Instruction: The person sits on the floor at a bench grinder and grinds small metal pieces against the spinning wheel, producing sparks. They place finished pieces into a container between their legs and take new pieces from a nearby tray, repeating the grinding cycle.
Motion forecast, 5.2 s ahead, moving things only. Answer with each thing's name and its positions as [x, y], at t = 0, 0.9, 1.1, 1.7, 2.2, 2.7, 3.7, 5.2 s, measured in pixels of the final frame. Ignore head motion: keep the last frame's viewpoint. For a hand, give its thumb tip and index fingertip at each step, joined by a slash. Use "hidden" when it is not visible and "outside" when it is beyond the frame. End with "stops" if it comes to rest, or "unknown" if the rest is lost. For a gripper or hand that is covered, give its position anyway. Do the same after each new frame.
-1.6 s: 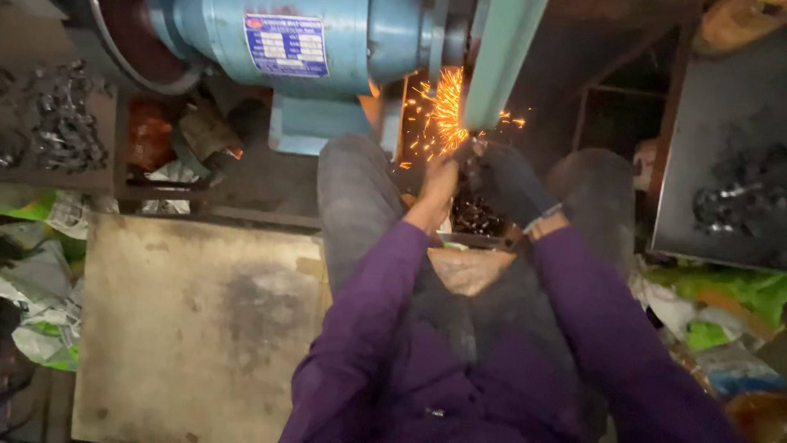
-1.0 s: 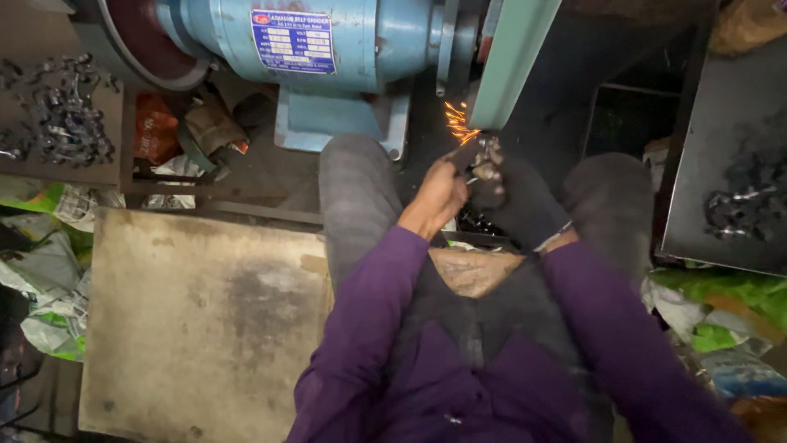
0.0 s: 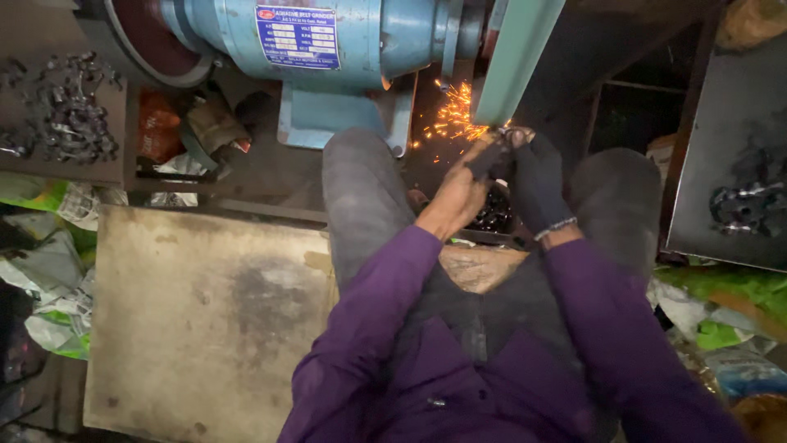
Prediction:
small metal piece: [502, 135] [482, 166] [508, 131] hidden hidden hidden hidden hidden
small metal piece: hidden hidden hidden hidden [478, 171] [486, 140] [494, 151] [483, 162]
left hand: [486, 158]/[497, 134] [460, 163]/[475, 146] [485, 154]/[500, 136] [507, 242]/[532, 214] [475, 161]/[474, 151] [470, 164]/[486, 149] [486, 154]/[501, 135] [464, 157]/[478, 148]
right hand: [519, 139]/[504, 144] [489, 172]/[499, 156] [519, 112]/[505, 120] [753, 176]/[777, 156] [492, 179]/[496, 163] [492, 152]/[486, 156] [500, 152]/[492, 156] [480, 180]/[484, 175]

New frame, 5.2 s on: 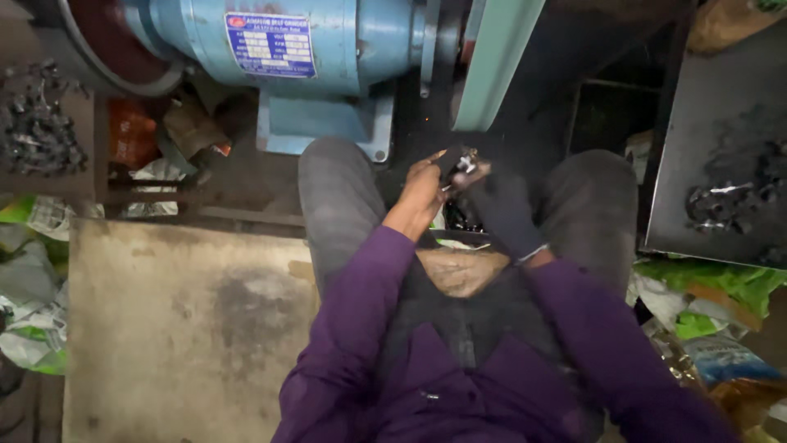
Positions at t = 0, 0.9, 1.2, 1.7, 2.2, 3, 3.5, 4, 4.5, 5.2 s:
small metal piece: hidden hidden [701, 167] [456, 180] [476, 149] [479, 155] [485, 138] [470, 144] [466, 166] hidden
left hand: [446, 160]/[459, 151] [457, 228]/[474, 201] [471, 210]/[487, 184] [449, 176]/[450, 153] [453, 187]/[462, 157] [467, 160]/[479, 143] [474, 163]/[483, 141] [462, 164]/[467, 153] [444, 168]/[459, 152] [483, 262]/[531, 244]
right hand: [462, 183]/[466, 178] [684, 203]/[694, 182] [671, 177]/[671, 158] [466, 188]/[458, 191] [471, 162]/[464, 164] [480, 163]/[469, 167] [498, 138]/[482, 147] [469, 167]/[466, 169] [466, 181]/[468, 176] [683, 161]/[702, 151]

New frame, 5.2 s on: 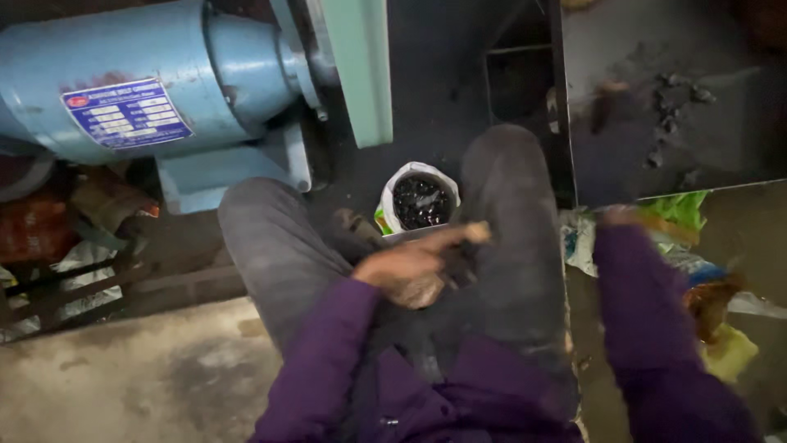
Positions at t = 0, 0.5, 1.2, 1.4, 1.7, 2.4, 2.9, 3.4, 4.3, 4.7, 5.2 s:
small metal piece: hidden [424, 166] [389, 149] [392, 150] [393, 160] [384, 178] [388, 156] [382, 167] hidden hidden hidden
small metal piece: hidden hidden hidden hidden hidden hidden hidden hidden hidden [515, 115] [383, 163]
left hand: [432, 260]/[470, 231] [410, 175]/[411, 156] [378, 181]/[378, 159] [384, 178]/[382, 152] [379, 164]/[395, 155] [376, 169]/[378, 150] [385, 177]/[389, 151] [370, 171]/[386, 155] [439, 255]/[473, 225] [422, 196]/[429, 171] [373, 184]/[372, 161]
right hand: [579, 116]/[594, 103] [440, 156]/[436, 151] [392, 155]/[385, 162] [394, 170]/[387, 157] [392, 191]/[383, 191] [395, 163]/[386, 169] [389, 184]/[383, 175] [385, 182]/[381, 186] [615, 129]/[641, 105] [510, 131]/[523, 111] [393, 179]/[385, 181]

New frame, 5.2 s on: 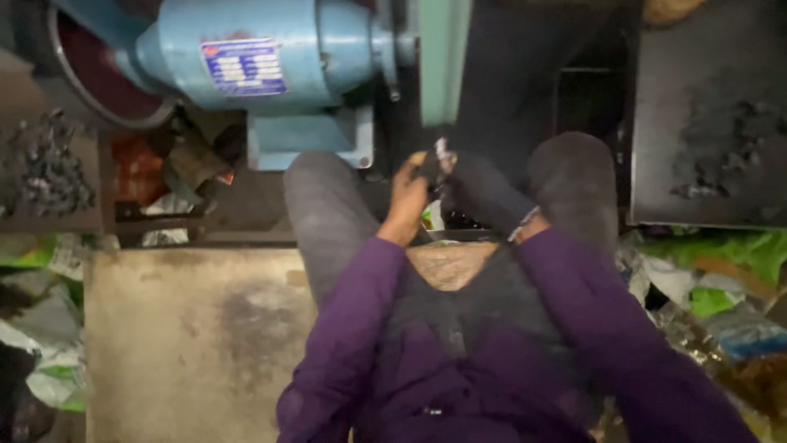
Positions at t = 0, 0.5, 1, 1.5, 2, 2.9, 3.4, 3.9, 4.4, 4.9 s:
small metal piece: [441, 153] [453, 143] [448, 145] [434, 178] [451, 143] [452, 145] hidden hidden hidden hidden
small metal piece: hidden hidden hidden hidden hidden hidden hidden hidden [437, 181] [454, 143]
left hand: [429, 173]/[432, 151] [435, 180]/[439, 150] [432, 146]/[450, 138] [430, 162]/[436, 149] [440, 161]/[448, 137] [439, 161]/[449, 143] [484, 258]/[518, 243] [477, 197]/[490, 175] [429, 180]/[430, 153] [435, 177]/[446, 153]
right hand: [448, 167]/[440, 167] [449, 158]/[445, 148] [454, 143]/[449, 146] [448, 170]/[439, 166] [457, 157]/[453, 157] [460, 135]/[452, 138] [685, 116]/[701, 96] [690, 79]/[699, 48] [442, 187]/[438, 195] [455, 151]/[446, 156]

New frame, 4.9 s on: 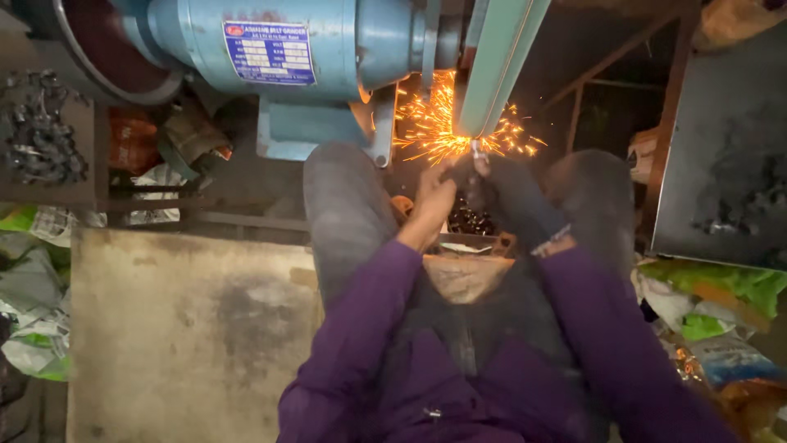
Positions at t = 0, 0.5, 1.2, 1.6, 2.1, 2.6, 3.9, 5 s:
small metal piece: [477, 150] [475, 159] [453, 181] [488, 145] [467, 153] [474, 154] hidden hidden
small metal piece: hidden hidden hidden hidden hidden hidden [492, 172] [472, 179]
left hand: [453, 183]/[466, 158] [459, 167]/[480, 151] [439, 175]/[443, 152] [472, 161]/[480, 138] [452, 163]/[455, 150] [456, 166]/[468, 148] [472, 175]/[482, 155] [466, 160]/[480, 155]
right hand: [480, 159]/[468, 164] [481, 165]/[469, 171] [473, 175]/[464, 177] [504, 146]/[487, 150] [462, 175]/[462, 171] [488, 149]/[481, 146] [506, 180]/[505, 172] [479, 171]/[469, 172]

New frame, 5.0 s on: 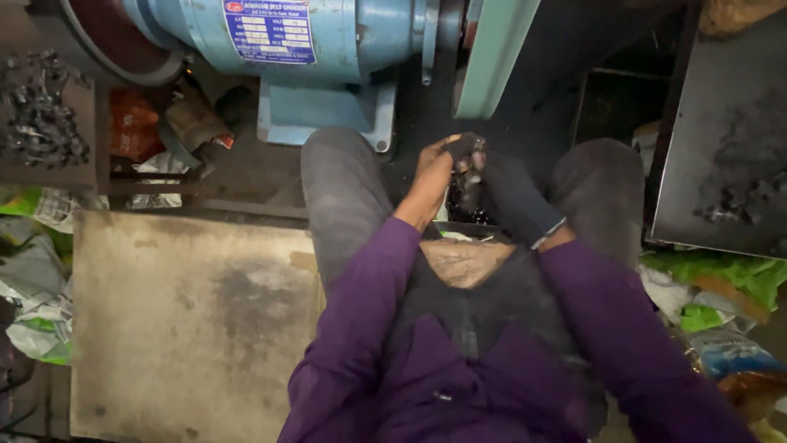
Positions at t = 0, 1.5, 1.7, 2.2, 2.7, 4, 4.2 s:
small metal piece: [472, 165] [473, 128] [469, 138] [471, 145] hidden hidden hidden
left hand: [466, 146]/[481, 141] [460, 155]/[466, 139] [459, 150]/[470, 134] [458, 150]/[468, 135] [473, 248]/[522, 199] [464, 211]/[484, 178] [471, 202]/[488, 167]
right hand: [480, 157]/[469, 158] [472, 162]/[466, 161] [465, 152]/[464, 151] [491, 134]/[485, 128] [559, 157]/[554, 145] [779, 177]/outside [724, 153]/[763, 141]

